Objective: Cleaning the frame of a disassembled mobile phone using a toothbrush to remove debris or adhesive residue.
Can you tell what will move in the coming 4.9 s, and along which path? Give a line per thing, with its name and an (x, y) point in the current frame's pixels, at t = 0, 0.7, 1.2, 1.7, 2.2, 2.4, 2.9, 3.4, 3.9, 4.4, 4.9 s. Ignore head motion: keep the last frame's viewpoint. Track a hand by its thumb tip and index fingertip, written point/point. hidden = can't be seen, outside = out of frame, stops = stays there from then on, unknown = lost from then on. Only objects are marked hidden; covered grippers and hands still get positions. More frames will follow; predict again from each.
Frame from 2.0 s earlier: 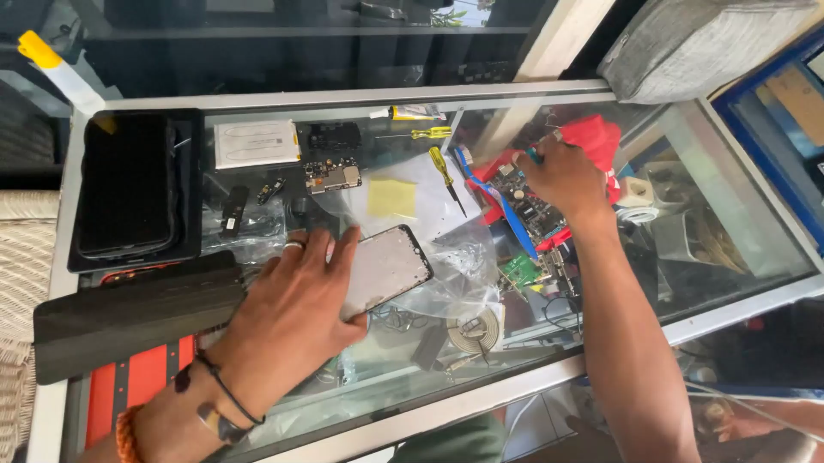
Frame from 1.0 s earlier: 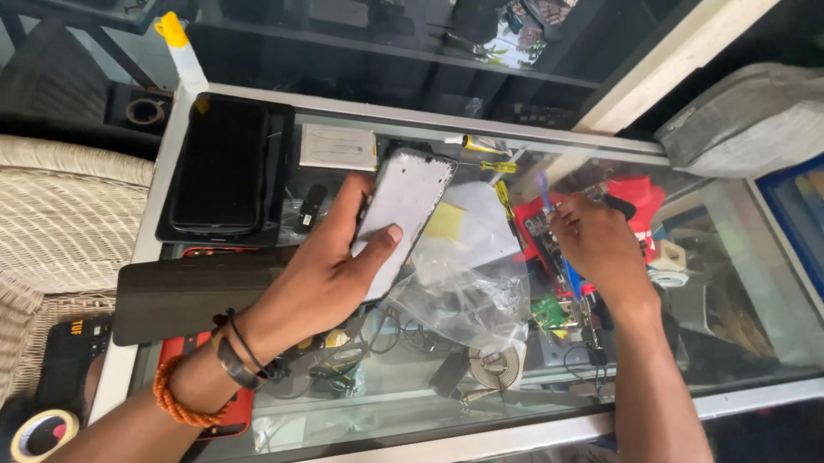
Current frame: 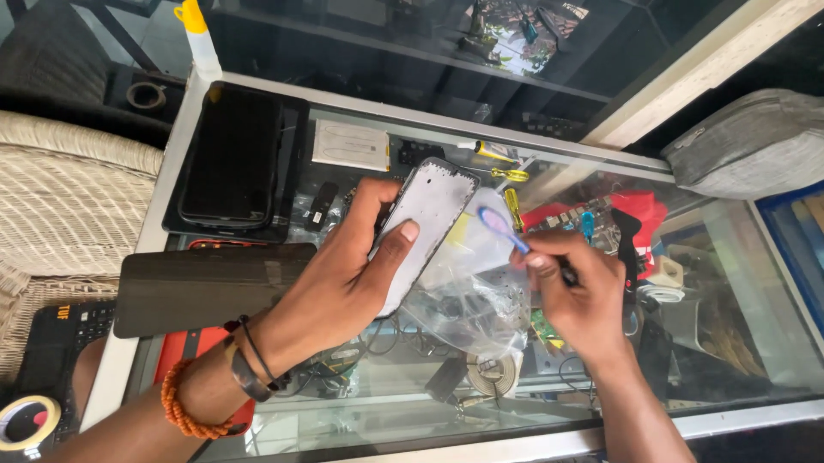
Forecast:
silver phone frame with black rim: (420, 237) (418, 233) (410, 229) (411, 230) (413, 240) (417, 254) (449, 288) (438, 276) (426, 263) stops
blue toothbrush: (525, 248) (464, 307) (468, 300) (470, 305) (459, 323) (458, 334) (516, 256) (454, 314) (435, 345) (451, 343) (484, 305)
left hand: (410, 228)/(413, 211) (405, 225)/(401, 212) (397, 221)/(396, 199) (399, 220)/(399, 194) (364, 217)/(404, 150) (374, 220)/(422, 155) (418, 245)/(471, 195) (408, 230)/(454, 186) (393, 210)/(456, 199) (380, 202)/(457, 197) (386, 213)/(443, 189)
right hand: (532, 251)/(526, 253) (482, 305)/(463, 310) (483, 296)/(465, 303) (482, 298)/(469, 300) (465, 327)/(464, 315) (462, 339)/(460, 334) (529, 272)/(535, 252) (497, 311)/(473, 315) (487, 333)/(450, 346) (495, 328)/(480, 346) (506, 305)/(502, 289)

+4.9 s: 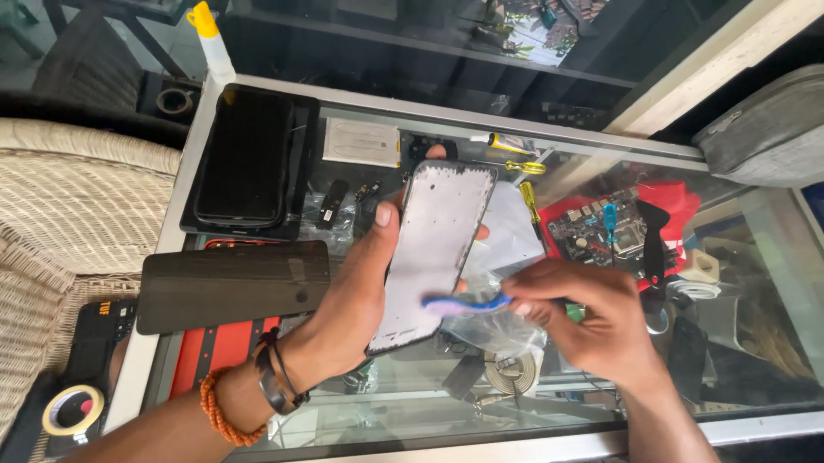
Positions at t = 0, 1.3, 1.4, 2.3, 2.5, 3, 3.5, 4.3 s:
silver phone frame with black rim: (431, 255) (402, 223) (399, 223) (398, 216) (396, 231) (387, 218) (379, 220) (385, 234)
blue toothbrush: (497, 302) (545, 214) (537, 222) (506, 433) outside (512, 307) (457, 336) (610, 222)
left hand: (385, 210)/(448, 185) (349, 204)/(396, 115) (347, 228)/(396, 120) (341, 231)/(384, 131) (346, 247)/(404, 146) (319, 231)/(386, 124) (315, 226)/(376, 109) (334, 202)/(386, 111)
right hand: (516, 303)/(511, 286) (559, 227)/(556, 217) (550, 236)/(547, 224) (546, 456)/(522, 441) outside (536, 323)/(522, 314) (484, 337)/(477, 352) (591, 262)/(578, 257)

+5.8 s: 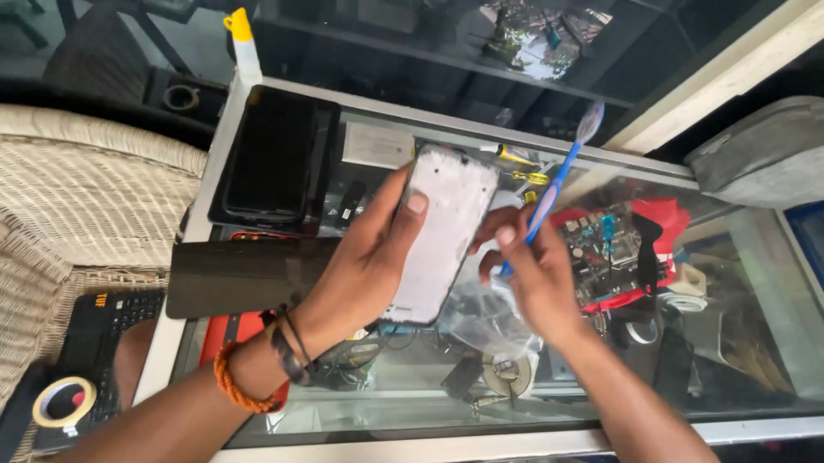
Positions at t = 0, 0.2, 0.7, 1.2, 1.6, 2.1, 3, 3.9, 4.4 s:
silver phone frame with black rim: (438, 234) (453, 264) (475, 279) (453, 263) (472, 297) (499, 258) (462, 221) (453, 202) (458, 208)
blue toothbrush: (551, 195) (572, 207) (605, 217) (597, 194) (569, 221) (611, 179) (551, 203) (510, 231) (494, 250)
left hand: (419, 198)/(440, 160) (450, 231)/(454, 174) (500, 317)/(463, 176) (475, 260)/(460, 176) (497, 303)/(506, 230) (502, 285)/(527, 236) (448, 246)/(480, 196) (435, 233)/(461, 182) (427, 249)/(469, 190)
right hand: (499, 233)/(508, 242) (495, 261)/(526, 266) (520, 269)/(551, 281) (580, 221)/(545, 223) (528, 257)/(518, 226) (564, 224)/(558, 215) (562, 221)/(536, 226) (511, 248)/(505, 234) (502, 267)/(493, 271)

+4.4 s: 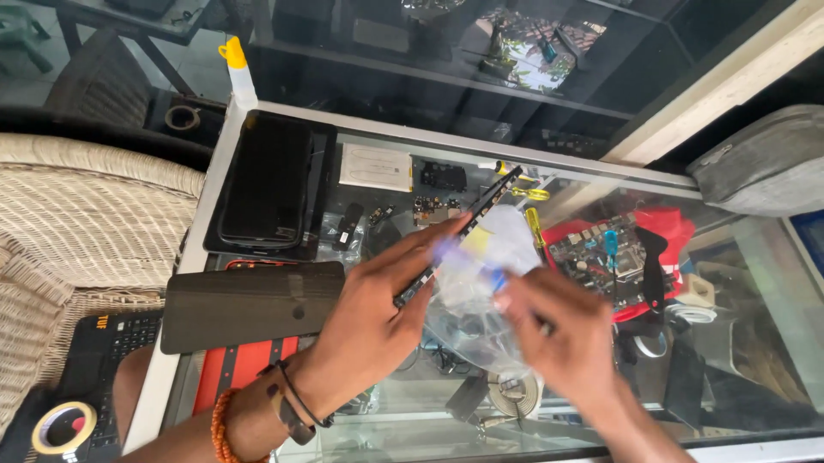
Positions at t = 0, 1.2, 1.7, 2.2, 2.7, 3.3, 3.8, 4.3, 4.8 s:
silver phone frame with black rim: (457, 238) (456, 233) (460, 238) (465, 241) (454, 233) (463, 238) (451, 225) (425, 199) (431, 200)
blue toothbrush: (496, 277) (485, 293) (526, 246) (541, 230) (495, 265) (539, 235) (598, 214) (456, 311) (504, 265)
left hand: (427, 280)/(468, 220) (423, 279)/(459, 214) (425, 285)/(460, 220) (435, 283)/(466, 223) (427, 278)/(446, 220) (440, 277)/(462, 221) (442, 266)/(442, 210) (405, 237)/(413, 221) (397, 232)/(407, 195)
right hand: (504, 295)/(495, 298) (490, 307)/(481, 284) (525, 268)/(519, 248) (535, 255)/(534, 230) (504, 290)/(496, 274) (536, 263)/(533, 238) (582, 243)/(570, 229) (470, 323)/(457, 308) (508, 280)/(502, 264)

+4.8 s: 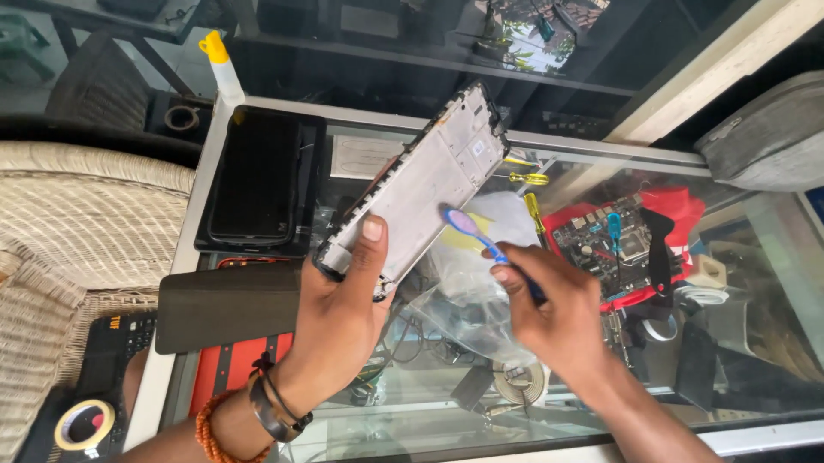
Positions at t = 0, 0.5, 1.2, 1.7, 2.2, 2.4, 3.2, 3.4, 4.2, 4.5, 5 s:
silver phone frame with black rim: (415, 190) (411, 186) (410, 189) (420, 193) (427, 195) (430, 203) (439, 218) (454, 225) (440, 221) (459, 231) (506, 324)
blue toothbrush: (497, 255) (437, 319) (461, 285) (471, 272) (488, 262) (466, 284) (503, 243) (461, 282) (544, 225) (628, 195) (621, 220)
left hand: (378, 226)/(392, 187) (365, 221)/(397, 191) (348, 222)/(381, 159) (372, 224)/(387, 166) (373, 230)/(394, 178) (376, 235)/(374, 190) (402, 243)/(421, 203) (432, 265)/(432, 283) (416, 250)/(413, 213) (427, 262)/(436, 214) (475, 320)/(507, 305)
right hand: (502, 269)/(495, 253) (447, 328)/(433, 317) (474, 298)/(465, 288) (487, 288)/(469, 281) (501, 276)/(485, 264) (484, 296)/(466, 281) (501, 271)/(492, 261) (468, 298)/(465, 300) (541, 241)/(532, 238) (602, 213)/(580, 223) (563, 260)/(562, 243)

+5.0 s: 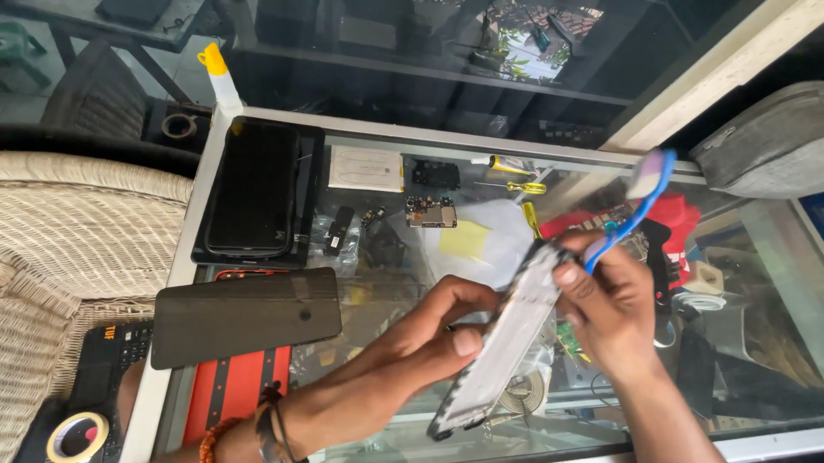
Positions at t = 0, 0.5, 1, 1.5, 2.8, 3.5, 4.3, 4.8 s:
silver phone frame with black rim: (505, 337) (484, 350) (450, 308) (453, 309) (455, 310) (449, 298) (441, 298) (437, 296)
blue toothbrush: (618, 231) (605, 266) (558, 255) (544, 244) (554, 246) (542, 253) (532, 264) (544, 268)
left hand: (474, 335)/(505, 318) (476, 327)/(506, 307) (426, 277)/(460, 237) (433, 280)/(485, 275) (432, 282)/(480, 284) (417, 269)/(478, 281) (410, 275)/(469, 276) (401, 265)/(467, 273)
right hand: (561, 271)/(560, 254) (540, 294)/(535, 281) (557, 265)/(534, 231) (537, 255)/(536, 226) (549, 246)/(540, 235) (564, 257)/(536, 243) (554, 267)/(527, 254) (547, 259)/(540, 255)

